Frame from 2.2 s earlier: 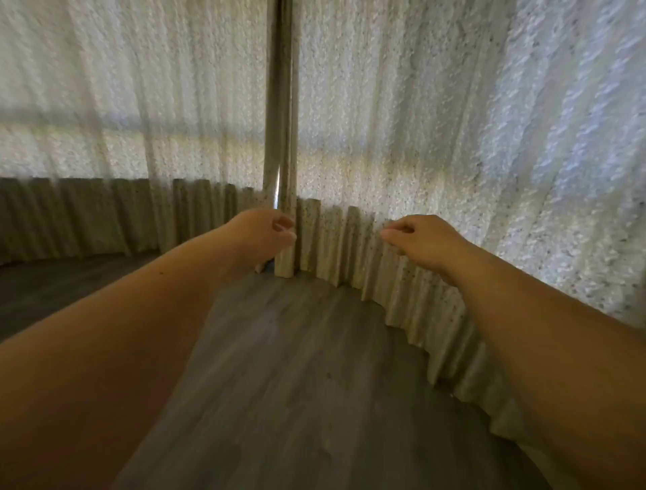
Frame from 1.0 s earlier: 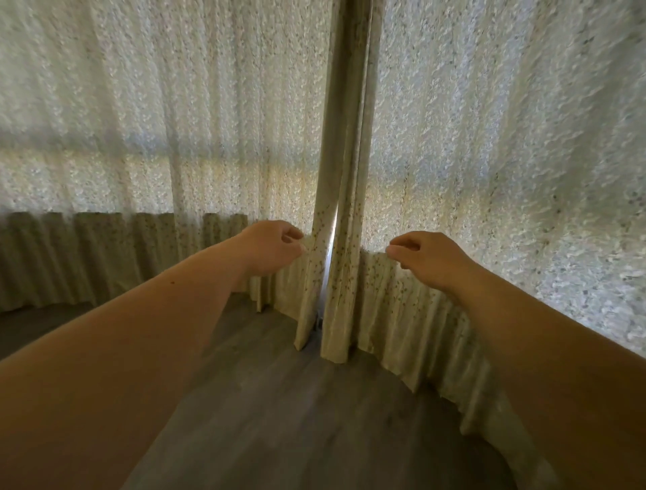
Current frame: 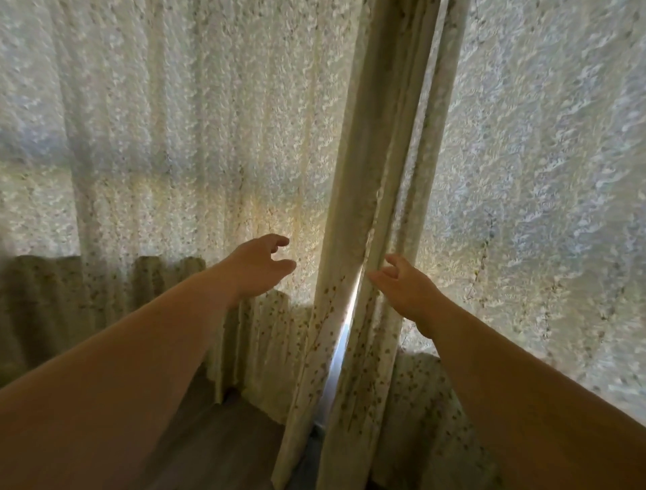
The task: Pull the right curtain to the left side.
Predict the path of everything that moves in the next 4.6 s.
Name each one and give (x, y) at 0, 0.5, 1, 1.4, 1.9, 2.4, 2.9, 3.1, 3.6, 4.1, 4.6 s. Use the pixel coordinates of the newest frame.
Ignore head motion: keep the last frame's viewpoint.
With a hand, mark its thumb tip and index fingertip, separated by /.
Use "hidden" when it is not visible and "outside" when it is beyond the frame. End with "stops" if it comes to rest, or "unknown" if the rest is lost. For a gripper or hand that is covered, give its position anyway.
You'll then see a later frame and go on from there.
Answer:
cream floral curtain: (192, 192) (192, 192) (303, 175) (297, 170) (256, 161) (245, 164) (221, 163) (190, 163) (148, 153) (119, 147) (32, 142)
left hand: (294, 257)/(290, 234) (324, 221)/(309, 200) (342, 212)/(327, 191) (302, 198)/(302, 199) (296, 193)/(279, 172) (266, 179)/(251, 173) (247, 171)/(213, 154) (225, 171)/(189, 154) (185, 169)/(152, 152) (150, 157)/(114, 139) (90, 148)/(46, 127)
right hand: (366, 266)/(385, 250) (349, 211)/(367, 207) (340, 207)/(336, 204) (352, 195)/(378, 195) (306, 182)/(304, 184) (272, 173)/(292, 164) (254, 161)/(256, 158) (231, 160)/(232, 156) (189, 155)/(193, 153) (161, 145)/(172, 143) (99, 137)/(94, 140)

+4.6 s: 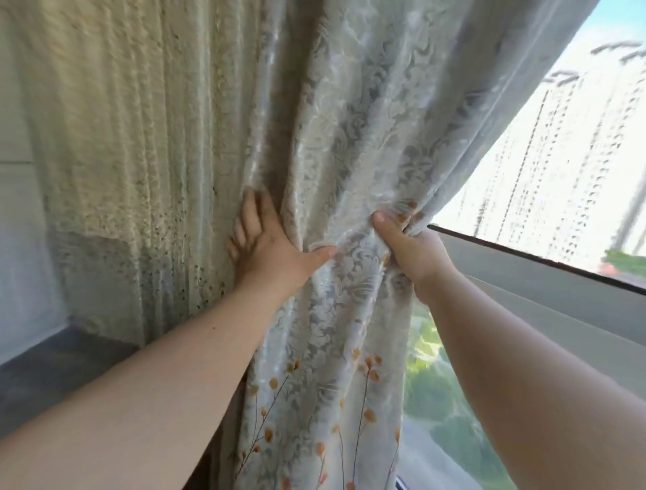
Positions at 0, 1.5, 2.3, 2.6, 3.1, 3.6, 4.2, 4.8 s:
cream floral curtain: (303, 212) (174, 155) (136, 150) (135, 150) (125, 146) (84, 137) (40, 133) (16, 143)
left hand: (339, 247)/(260, 183) (192, 176)/(160, 158) (156, 165)/(134, 152) (150, 162)/(129, 150) (132, 156)/(102, 141) (88, 142)/(70, 123) (22, 137)/(21, 117) (11, 152)/outside
right hand: (372, 215)/(373, 221) (206, 163)/(226, 163) (170, 156)/(187, 156) (162, 151)/(180, 153) (144, 146)/(167, 144) (107, 133)/(123, 135) (53, 124)/(58, 125) (30, 137)/(38, 135)

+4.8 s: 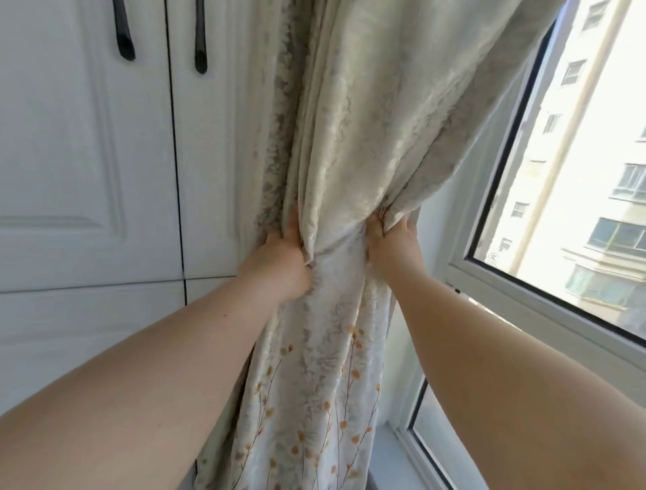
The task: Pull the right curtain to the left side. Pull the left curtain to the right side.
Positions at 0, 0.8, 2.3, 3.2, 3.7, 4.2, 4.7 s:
cream floral curtain: (338, 222) (362, 334) hidden hidden hidden hidden hidden
left hand: (310, 262)/(292, 201) (398, 389)/(350, 272) unknown
right hand: (372, 212)/(394, 201) (484, 331)/(499, 327) unknown

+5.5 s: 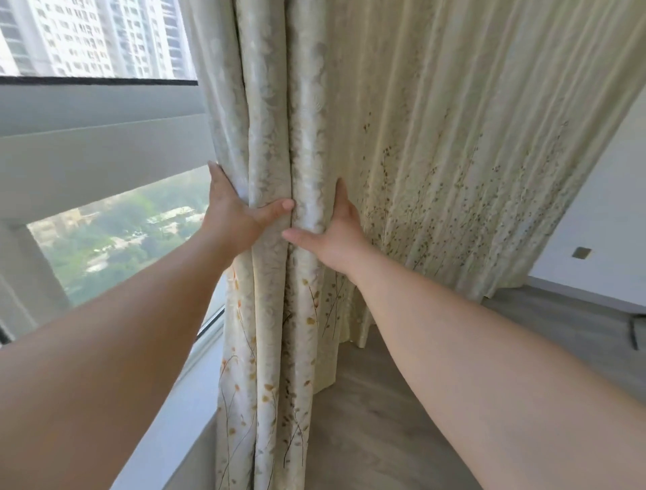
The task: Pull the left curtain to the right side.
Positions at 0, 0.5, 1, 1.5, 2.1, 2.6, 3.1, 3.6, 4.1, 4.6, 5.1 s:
cream floral curtain: (363, 192) (396, 155) (396, 136) (437, 136) (489, 139) (515, 144) (540, 145) (571, 139) (599, 131) (623, 134) (639, 138)
left hand: (296, 197)/(211, 158) (344, 134)/(276, 116) (374, 96)/(339, 90) (432, 93)/(411, 87) (485, 100)/(464, 91) (525, 108)/(517, 111) (557, 111)/(546, 111) (590, 109)/(574, 107) (611, 107)/(602, 99) (627, 118)/(627, 112) (631, 132)/(630, 126)
right hand: (280, 227)/(341, 177) (336, 167)/(372, 139) (363, 128)/(392, 111) (422, 116)/(457, 102) (485, 120)/(515, 109) (523, 124)/(556, 116) (554, 124)/(579, 117) (585, 120)/(613, 111) (609, 112)/(628, 102) (636, 109)/outside outside

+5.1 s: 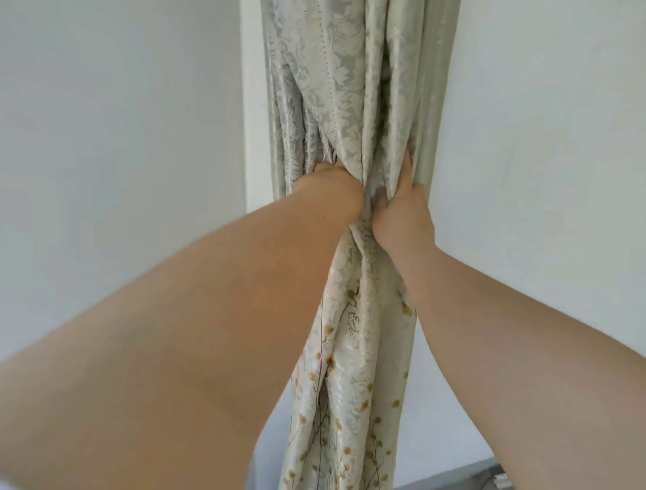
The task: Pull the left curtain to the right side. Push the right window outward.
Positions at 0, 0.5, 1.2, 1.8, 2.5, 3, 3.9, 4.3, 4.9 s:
cream floral curtain: (361, 232) (275, 309) (94, 485) outside hidden hidden hidden hidden hidden
left hand: (334, 208)/(327, 179) (280, 262)/(237, 229) (134, 419)/(97, 369) unknown
right hand: (376, 183)/(407, 143) (285, 258)/(334, 198) (149, 453)/(181, 424) unknown

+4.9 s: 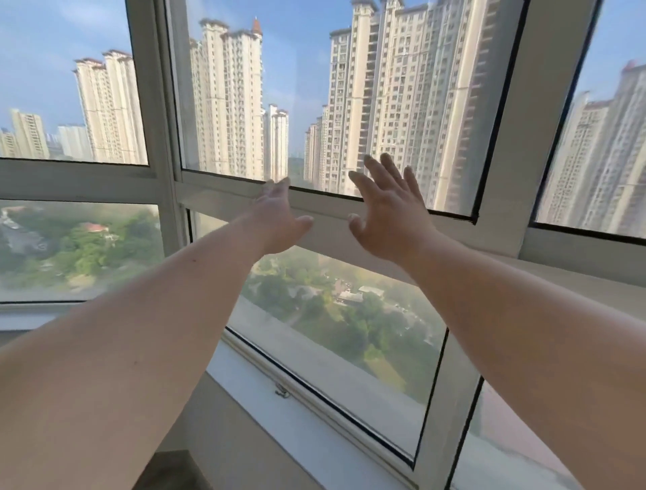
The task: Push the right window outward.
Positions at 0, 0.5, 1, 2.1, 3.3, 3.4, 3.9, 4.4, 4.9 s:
sliding glass window pane: (333, 101) (269, 97) (302, 99) (492, 75) outside outside outside outside (543, 112)
left hand: (311, 216)/(284, 172) (314, 177)/(300, 147) (346, 187)/(324, 150) (433, 221)/(447, 172) (479, 180)/(438, 183) (492, 183)/(446, 173) (494, 180)/(455, 181) (505, 180)/(458, 180) (300, 232)/(301, 223)
right hand: (351, 212)/(352, 164) (341, 178)/(344, 139) (372, 182)/(378, 145) (462, 169)/(470, 135) (562, 196)/(585, 141) (582, 198)/(609, 141) (592, 201)/(619, 143) (599, 204)/(626, 145) (335, 227)/(334, 226)

